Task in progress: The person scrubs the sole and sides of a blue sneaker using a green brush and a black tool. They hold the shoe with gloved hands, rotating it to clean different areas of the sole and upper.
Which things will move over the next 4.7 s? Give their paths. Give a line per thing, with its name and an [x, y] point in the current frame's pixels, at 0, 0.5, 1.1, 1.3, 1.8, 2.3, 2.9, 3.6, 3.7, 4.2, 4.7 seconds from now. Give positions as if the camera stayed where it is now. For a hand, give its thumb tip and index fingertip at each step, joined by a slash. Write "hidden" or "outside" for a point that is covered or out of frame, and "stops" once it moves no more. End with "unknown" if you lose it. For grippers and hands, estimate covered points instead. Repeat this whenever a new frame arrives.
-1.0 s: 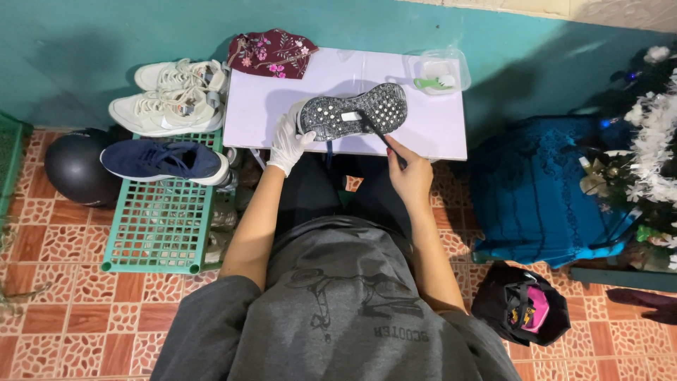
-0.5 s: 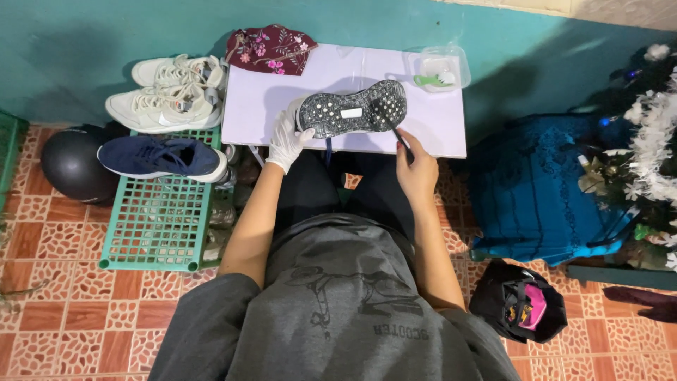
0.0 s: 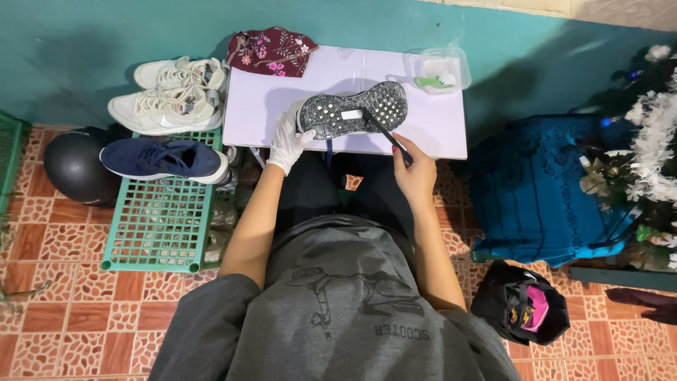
black long-handled brush: [386, 134] [385, 133] [383, 132] [385, 131] [367, 139] [341, 138] [342, 140] [383, 134] [365, 127] [406, 127] [415, 128]
right hand: [395, 150]/[394, 135] [396, 150]/[398, 139] [395, 150]/[394, 142] [397, 149]/[393, 140] [380, 158]/[379, 150] [356, 165]/[352, 148] [358, 164]/[354, 149] [390, 152]/[388, 139] [376, 156]/[373, 142] [409, 148]/[410, 136] [417, 147]/[419, 135]

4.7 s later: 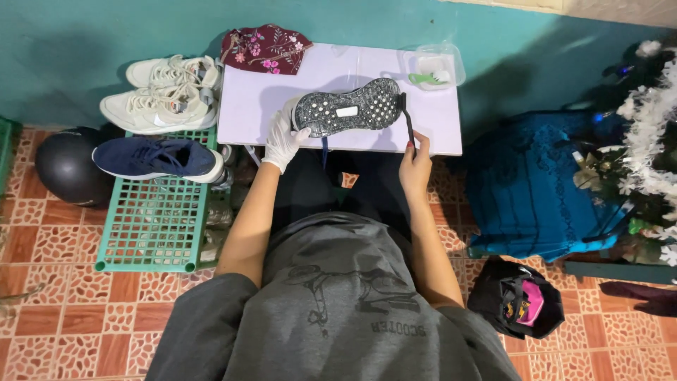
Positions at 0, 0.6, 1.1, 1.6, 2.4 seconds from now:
black long-handled brush: [409, 126] [364, 126] [358, 128] [341, 123] [321, 141]
right hand: [411, 145]/[413, 132] [374, 153]/[370, 135] [371, 154]/[368, 136] [353, 152]/[350, 129] [342, 168]/[333, 146]

